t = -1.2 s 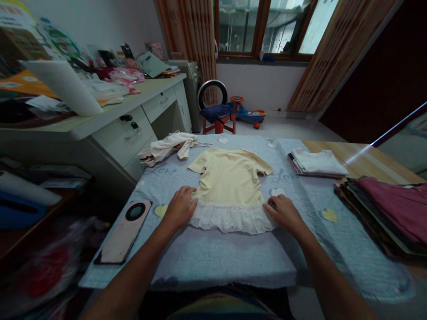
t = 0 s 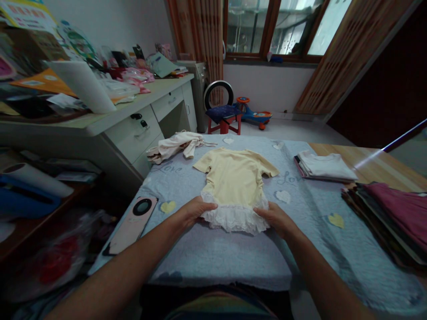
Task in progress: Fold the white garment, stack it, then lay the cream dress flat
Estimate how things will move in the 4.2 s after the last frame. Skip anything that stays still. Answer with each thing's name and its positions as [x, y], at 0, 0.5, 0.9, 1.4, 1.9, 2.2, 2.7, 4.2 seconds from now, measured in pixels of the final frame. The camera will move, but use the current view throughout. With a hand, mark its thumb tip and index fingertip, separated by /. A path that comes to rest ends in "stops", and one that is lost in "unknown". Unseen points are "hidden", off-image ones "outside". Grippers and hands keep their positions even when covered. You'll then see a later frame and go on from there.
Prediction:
left hand: [220, 207]/[220, 200] [218, 203]/[222, 197] [217, 208]/[222, 201] [216, 208]/[220, 203] [199, 213]/[200, 212] [194, 195]/[196, 196] [192, 201]/[198, 195] [203, 165]/[198, 162]
right hand: [254, 210]/[248, 205] [260, 208]/[255, 203] [257, 209]/[251, 200] [254, 212]/[252, 202] [268, 224]/[266, 224] [275, 210]/[275, 212] [271, 211]/[273, 210] [273, 171]/[273, 171]

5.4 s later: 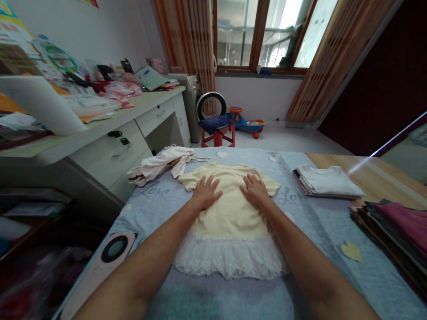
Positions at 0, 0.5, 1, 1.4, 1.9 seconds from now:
left hand: [221, 192]/[218, 181] [210, 180]/[212, 178] unknown
right hand: [242, 185]/[244, 177] [256, 174]/[253, 173] [250, 171]/[246, 169] [248, 172]/[246, 165] [233, 180]/[235, 172]

